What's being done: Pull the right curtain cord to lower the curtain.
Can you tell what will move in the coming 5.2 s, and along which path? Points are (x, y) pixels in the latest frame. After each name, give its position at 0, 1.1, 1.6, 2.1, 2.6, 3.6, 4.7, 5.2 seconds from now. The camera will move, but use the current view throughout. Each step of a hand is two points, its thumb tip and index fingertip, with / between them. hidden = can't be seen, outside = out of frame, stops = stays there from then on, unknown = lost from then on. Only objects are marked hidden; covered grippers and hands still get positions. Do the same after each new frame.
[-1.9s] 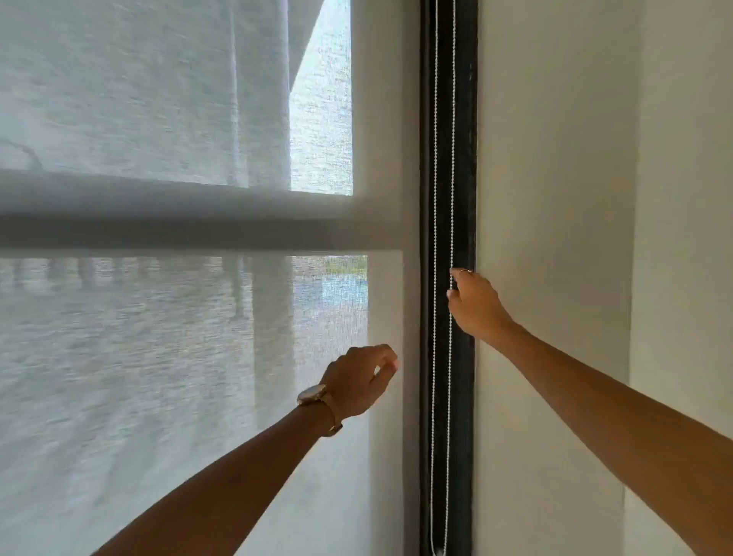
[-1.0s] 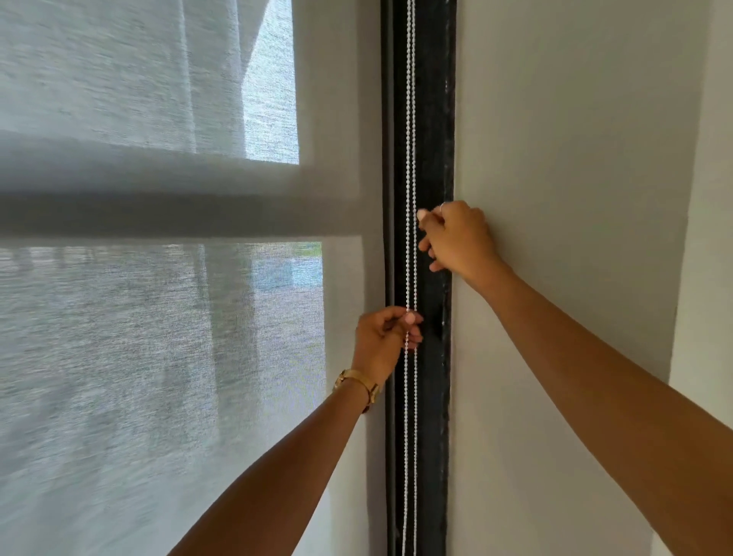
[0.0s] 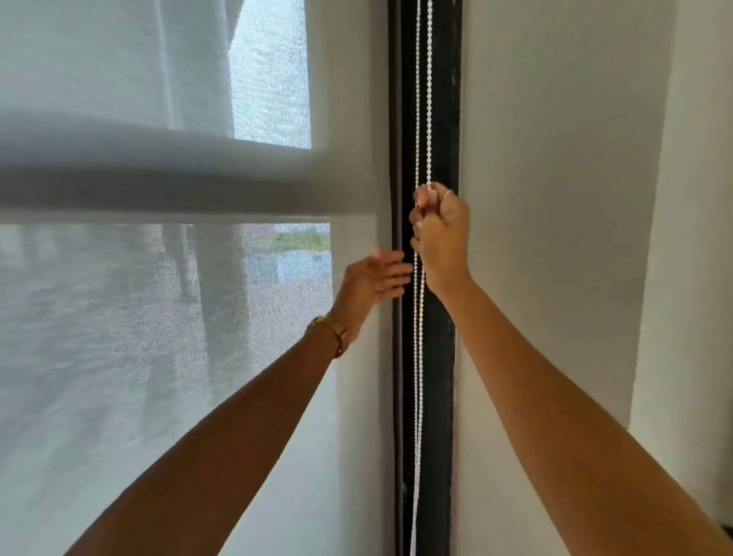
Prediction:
white beaded cord loop: (421, 269) (429, 281) (441, 284) (414, 262) (402, 279) (413, 278) (409, 264) (406, 264)
grey roller blind: (195, 269) (194, 287) (195, 289) (205, 262) (194, 275) (180, 260) (177, 201) (181, 164)
left hand: (383, 252)/(404, 258) (421, 285)/(436, 308) (441, 366)/(458, 385) (409, 160)/(428, 173) (400, 222)/(414, 236) (399, 248)/(417, 242) (404, 246)/(418, 256) (399, 361)/(418, 366)
right hand: (426, 210)/(414, 210) (438, 197)/(404, 206) (442, 133)/(430, 136) (411, 278)/(401, 294) (434, 304)/(389, 318) (420, 243)/(405, 255) (446, 167)/(397, 190) (413, 168)/(397, 176)

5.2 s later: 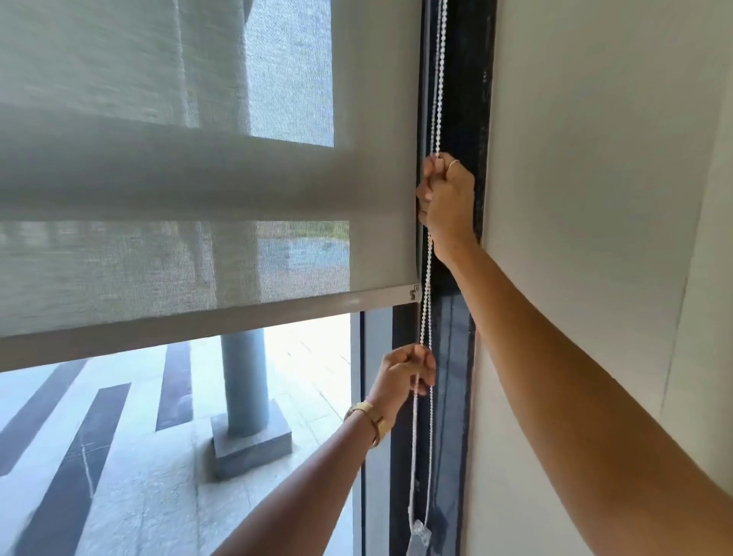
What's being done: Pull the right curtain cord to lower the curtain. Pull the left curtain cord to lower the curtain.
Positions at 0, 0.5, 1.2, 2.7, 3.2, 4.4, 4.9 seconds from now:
white beaded cord loop: (428, 269) (441, 274) (440, 271) (410, 274) (432, 298) hidden hidden
grey roller blind: (208, 166) (215, 162) (212, 108) (192, 76) (112, 46) (112, 46) hidden
left hand: (416, 363)/(437, 370) (407, 154)/(439, 170) (438, 169)/(466, 190) (405, 264)/(426, 283) (429, 311)/(421, 308) unknown
right hand: (438, 171)/(423, 180) (451, 190)/(442, 196) (433, 311)/(423, 327) (452, 322)/(430, 324) (436, 346)/(424, 349) unknown

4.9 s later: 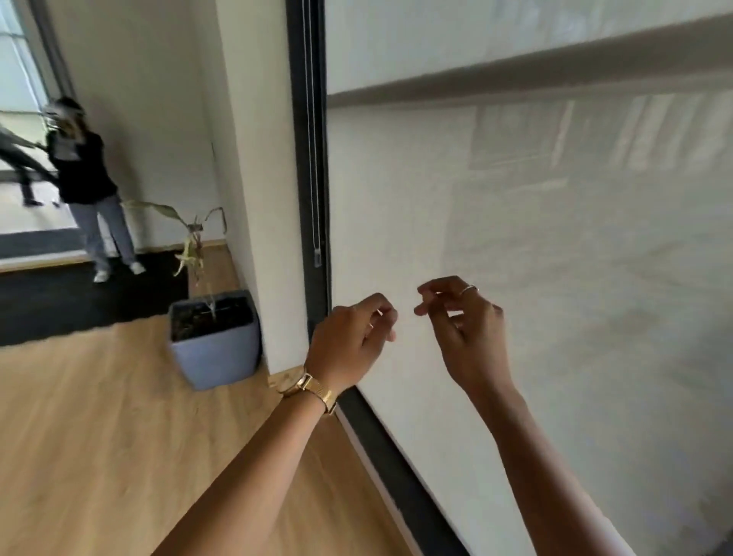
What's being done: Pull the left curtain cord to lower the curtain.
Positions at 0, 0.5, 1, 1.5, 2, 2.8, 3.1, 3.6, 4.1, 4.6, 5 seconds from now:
white beaded cord loop: (312, 132) (312, 132) (312, 132) (312, 132) (316, 136) (307, 131) (298, 130) (287, 130) (281, 142) (284, 148) (289, 136)
grey roller blind: (527, 258) (527, 258) (527, 258) (527, 258) (527, 258) (527, 258) (314, 133) (305, 133) (301, 143) (302, 151) (305, 138)
left hand: (393, 310)/(393, 319) (287, 189)/(293, 200) (295, 154)/(298, 159) (299, 147)/(302, 144) (297, 136)/(301, 129) (294, 127)/(297, 122) (287, 86)/(292, 89) (273, 55)/(278, 59) (283, 115)/(280, 121) (294, 162)/(290, 165) (279, 119)/(292, 117)
right hand: (432, 294)/(422, 295) (311, 192)/(303, 195) (309, 166)/(306, 169) (310, 146)/(308, 147) (313, 115)/(320, 115) (309, 108)/(303, 108) (300, 108)/(296, 111) (289, 118)/(279, 118) (289, 87)/(291, 92) (285, 76)/(276, 80) (292, 107)/(286, 108)

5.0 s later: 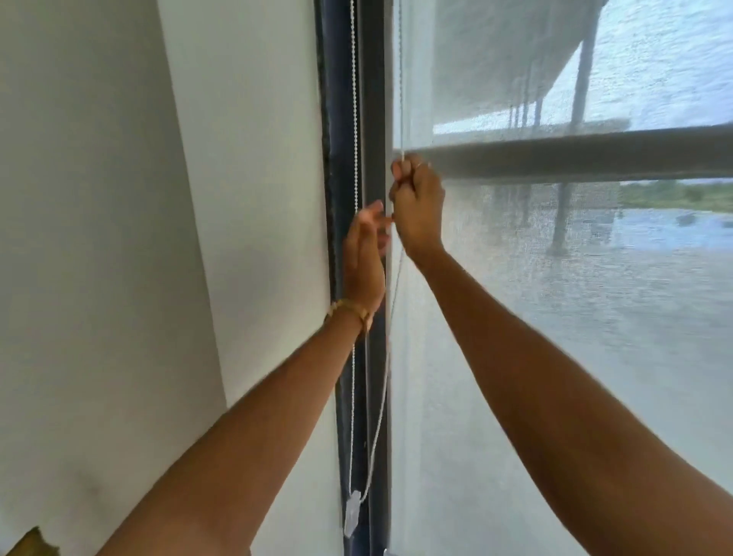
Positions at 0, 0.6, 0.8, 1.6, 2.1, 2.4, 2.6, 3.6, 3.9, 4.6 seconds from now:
white beaded cord loop: (387, 258) (389, 258) (377, 256) (375, 256) (397, 254) (394, 249) (389, 256) (409, 245) (427, 241) (409, 240)
grey roller blind: (561, 269) (551, 266) (554, 267) (562, 253) (581, 247) (595, 239) (592, 243) (609, 200) (625, 180) (606, 168)
left hand: (368, 216)/(384, 207) (383, 94)/(411, 104) (368, 134)/(384, 139) (377, 293)/(389, 309) (360, 200)/(382, 199) (391, 123)/(412, 126) (384, 130)/(404, 144) (402, 262)/(429, 270) (380, 139)/(417, 147) (410, 125)/(425, 132)
right hand: (408, 180)/(393, 183) (392, 309)/(385, 320) (371, 302)/(355, 311) (383, 172)/(364, 181) (407, 244)/(397, 257) (395, 282)/(386, 296) (387, 281)/(376, 298) (429, 134)/(406, 150) (443, 188)/(422, 203) (441, 200)/(409, 213)

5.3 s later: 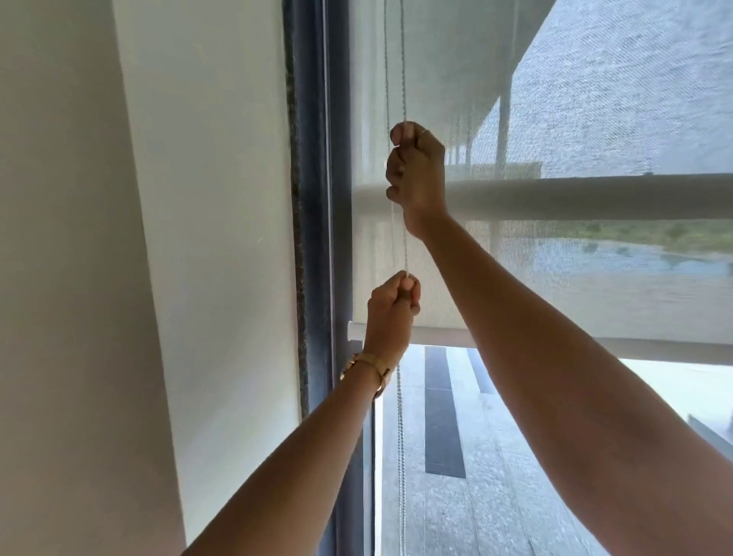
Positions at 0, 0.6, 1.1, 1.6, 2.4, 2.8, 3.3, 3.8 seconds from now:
white beaded cord loop: (403, 273) (376, 268) (357, 270) (354, 282) (348, 271) (351, 272) (351, 277) (349, 280)
grey roller blind: (542, 178) (533, 152) (530, 135) (512, 139) (508, 120) (502, 117) stops
left hand: (406, 284)/(420, 303) (372, 73)/(393, 99) (357, 197)/(373, 197) (348, 203)/(364, 220) (348, 245)/(362, 259) (352, 260)/(362, 273) (347, 265)/(357, 282) (344, 258)/(364, 270)
right hand: (409, 147)/(391, 150) (383, 234)/(371, 254) (366, 306)/(363, 331) (350, 326)/(347, 345) (349, 355)/(349, 376) (349, 364)/(351, 385) (351, 367)/(350, 386) (354, 367)/(341, 389)

